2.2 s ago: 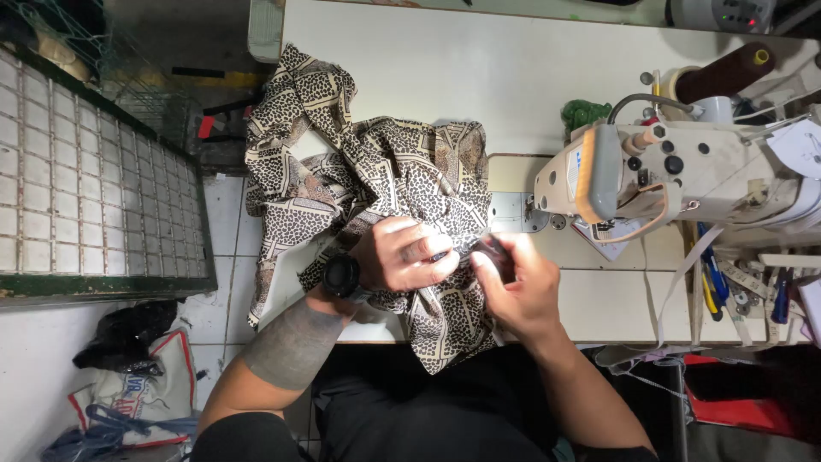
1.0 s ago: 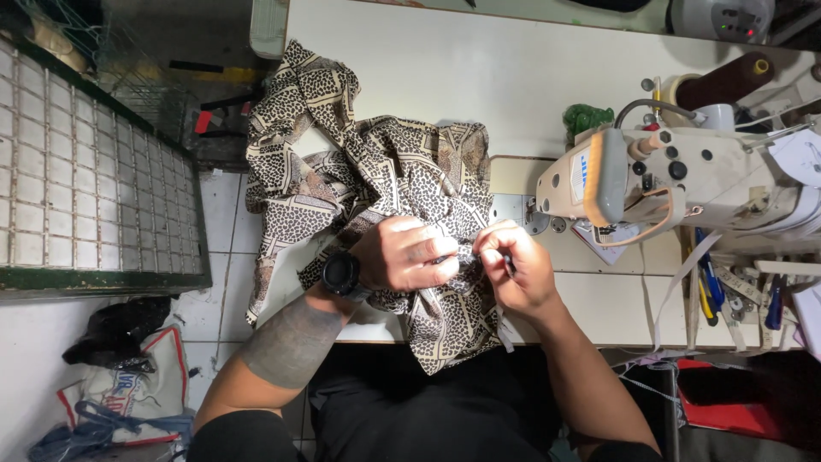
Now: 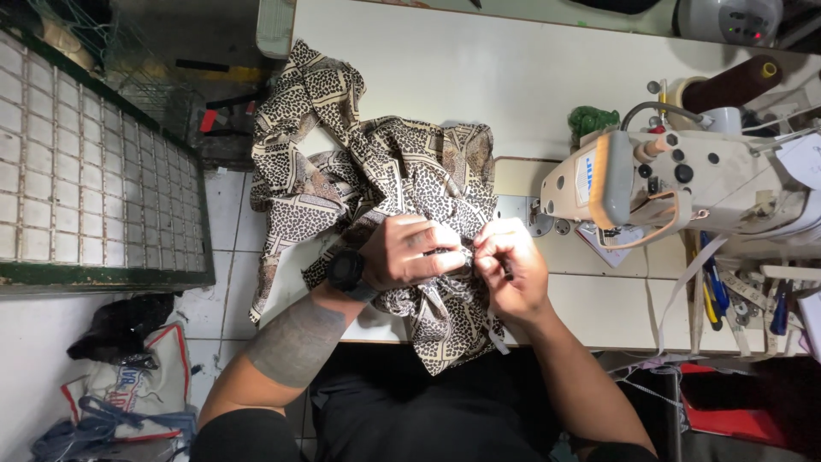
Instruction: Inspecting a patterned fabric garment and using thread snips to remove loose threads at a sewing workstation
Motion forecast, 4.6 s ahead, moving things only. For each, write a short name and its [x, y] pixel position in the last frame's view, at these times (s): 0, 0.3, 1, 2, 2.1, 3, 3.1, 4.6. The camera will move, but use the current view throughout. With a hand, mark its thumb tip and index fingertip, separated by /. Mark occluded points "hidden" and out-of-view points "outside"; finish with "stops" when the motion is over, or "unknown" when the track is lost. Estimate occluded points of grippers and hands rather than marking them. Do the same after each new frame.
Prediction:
black thread snips: [505, 269] [506, 269] [495, 266] [496, 249] [495, 249] [495, 258] [511, 257] hidden
left hand: [444, 277]/[465, 260] [445, 257]/[451, 257] [455, 232]/[448, 229] [451, 239]/[449, 243] [450, 239]/[448, 245] [451, 230]/[447, 244] [450, 229]/[447, 242] [440, 214]/[447, 227]
right hand: [482, 255]/[481, 260] [481, 265]/[483, 274] [469, 262]/[480, 261] [471, 237]/[468, 242] [472, 237]/[469, 243] [472, 253]/[479, 245] [485, 245]/[492, 241] [483, 257]/[484, 265]

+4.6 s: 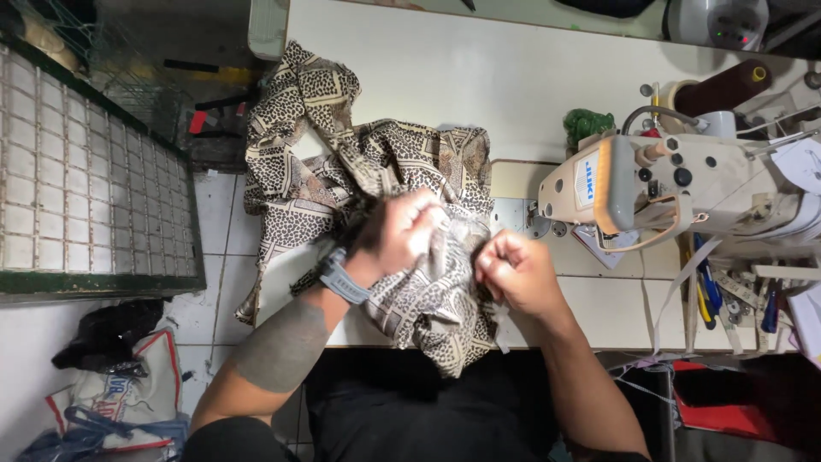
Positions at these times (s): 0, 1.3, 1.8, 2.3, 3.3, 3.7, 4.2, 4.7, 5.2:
black thread snips: hidden [484, 245] [483, 245] [477, 243] [474, 240] [472, 239] [472, 240] [493, 250] [501, 263]
left hand: [440, 218]/[447, 231] [460, 244]/[458, 238] [465, 239]/[462, 240] [462, 241]/[458, 242] [462, 239]/[460, 237] [458, 243]/[457, 236] [458, 239]/[449, 240] [467, 237]/[462, 234] [458, 252]/[458, 258]
right hand: [482, 261]/[483, 268] [483, 255]/[485, 241] [482, 251]/[483, 235] [480, 253]/[480, 239] [479, 250]/[478, 238] [476, 249]/[475, 236] [474, 248]/[474, 235] [464, 256]/[471, 244] [489, 248]/[493, 248]

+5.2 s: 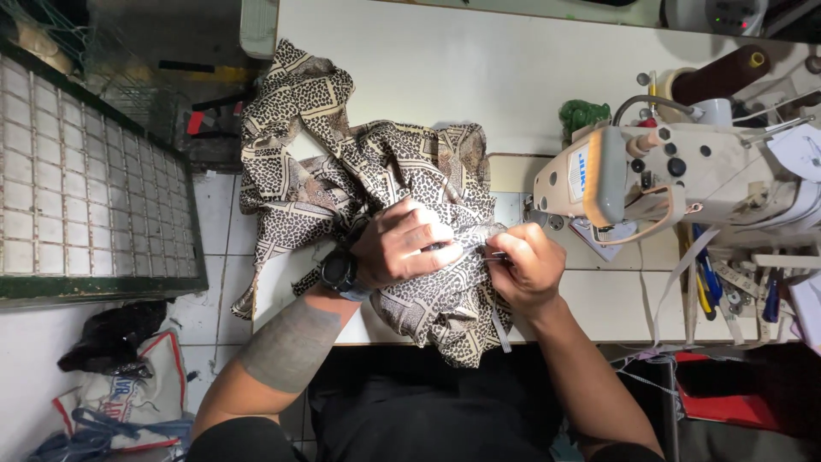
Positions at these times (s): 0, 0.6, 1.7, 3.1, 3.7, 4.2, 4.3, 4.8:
black thread snips: [496, 257] [479, 272] [495, 269] [511, 266] [479, 262] stops
right hand: [484, 242]/[489, 243] [466, 267]/[468, 251] [475, 257]/[473, 253] [484, 261]/[494, 251] [471, 271]/[476, 253] stops

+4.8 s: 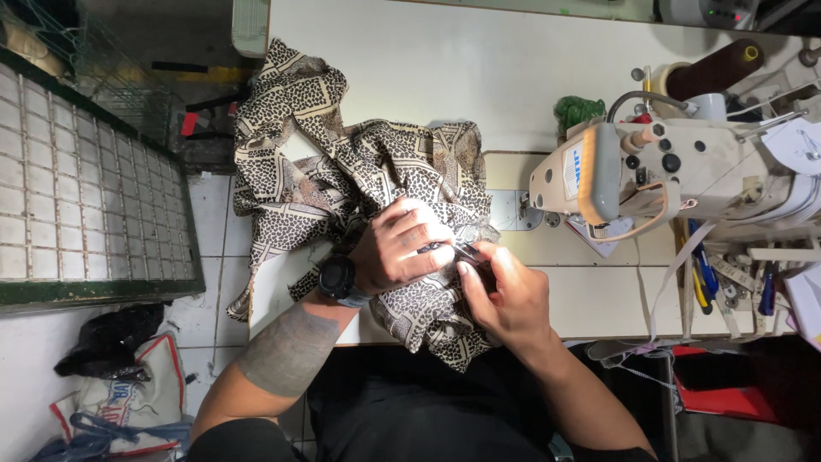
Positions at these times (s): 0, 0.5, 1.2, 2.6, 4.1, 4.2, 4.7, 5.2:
black thread snips: [476, 259] [488, 258] [461, 271] [496, 240] [478, 246] stops
left hand: [453, 254]/[456, 251] [453, 254]/[454, 253] [454, 251]/[448, 252] [451, 224]/[452, 236] [449, 220]/[434, 247] [450, 219]/[433, 247] [453, 222]/[442, 247] [452, 220]/[442, 245]
right hand: [466, 267]/[470, 252] [474, 256]/[483, 239] [461, 266]/[466, 250] [473, 236]/[471, 237] [468, 251]/[474, 239] stops

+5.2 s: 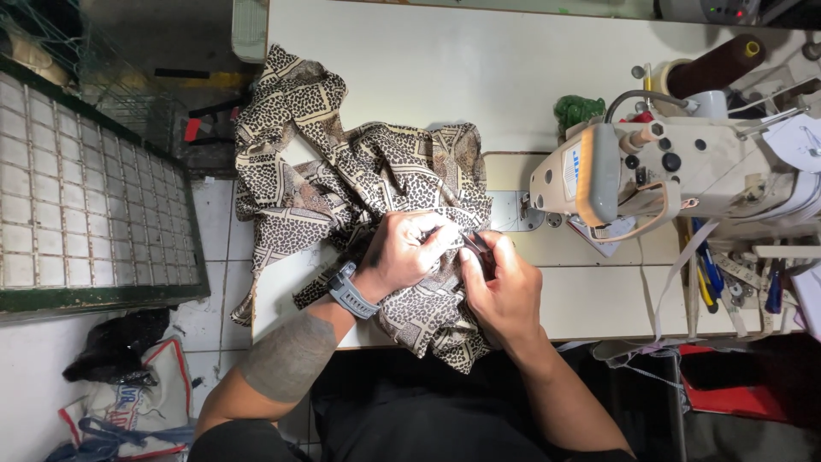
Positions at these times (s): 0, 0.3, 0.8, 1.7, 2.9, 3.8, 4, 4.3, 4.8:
black thread snips: [480, 248] [479, 248] [478, 246] [483, 244] [603, 311] [508, 262] [503, 260] [494, 267] [499, 255]
left hand: [452, 222]/[442, 247] [453, 222]/[444, 245] [453, 221]/[443, 247] [450, 226]/[448, 243] [446, 215]/[454, 211] [452, 239]/[449, 242] [452, 238]/[450, 242] [459, 239]/[458, 241] [447, 239]/[447, 243]
right hand: [469, 250]/[474, 238] [469, 250]/[474, 237] [472, 244]/[473, 234] [460, 241]/[458, 230] [571, 297]/[572, 291] [483, 247]/[479, 247] [479, 244]/[475, 246] [470, 253]/[467, 253] [473, 252]/[469, 252]

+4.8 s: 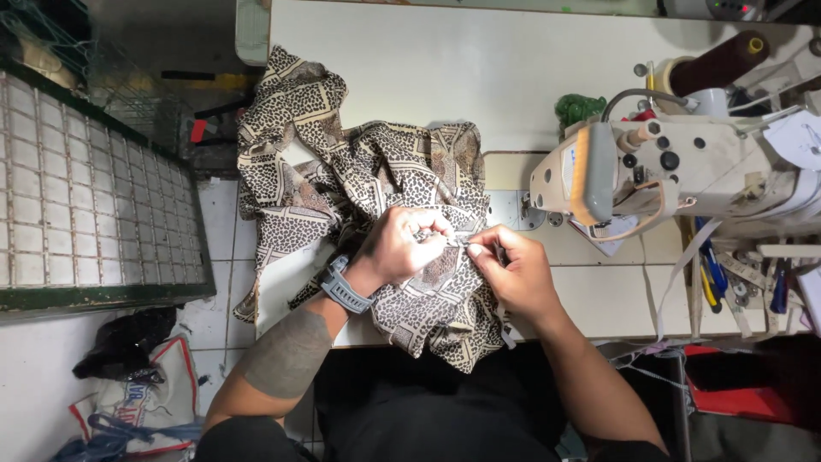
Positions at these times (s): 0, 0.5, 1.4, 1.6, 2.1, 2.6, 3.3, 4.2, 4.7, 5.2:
black and cream patterned garment: [378, 195] [376, 185] [379, 180] [378, 182] [377, 183] [378, 181] [378, 183] [377, 181] [376, 181] [378, 171]
black thread snips: [499, 254] [482, 226] [485, 230] [482, 228] [461, 214] [462, 215] [458, 212] [474, 219] [479, 224] [491, 224]
left hand: [446, 238]/[447, 242] [436, 214]/[429, 227] [445, 218]/[440, 205] [441, 220]/[432, 207] [446, 220]/[432, 200] [447, 226]/[437, 207] [445, 225]/[435, 204] [446, 222]/[431, 202] [449, 207]/[436, 199] [443, 200]/[451, 179]
right hand: [473, 251]/[469, 251] [457, 229]/[458, 228] [458, 229]/[462, 232] [457, 230]/[459, 221] [460, 222]/[460, 209] [462, 220]/[461, 212] [461, 218]/[458, 209] [454, 229]/[456, 213] [453, 227]/[457, 219] [467, 223]/[466, 215]

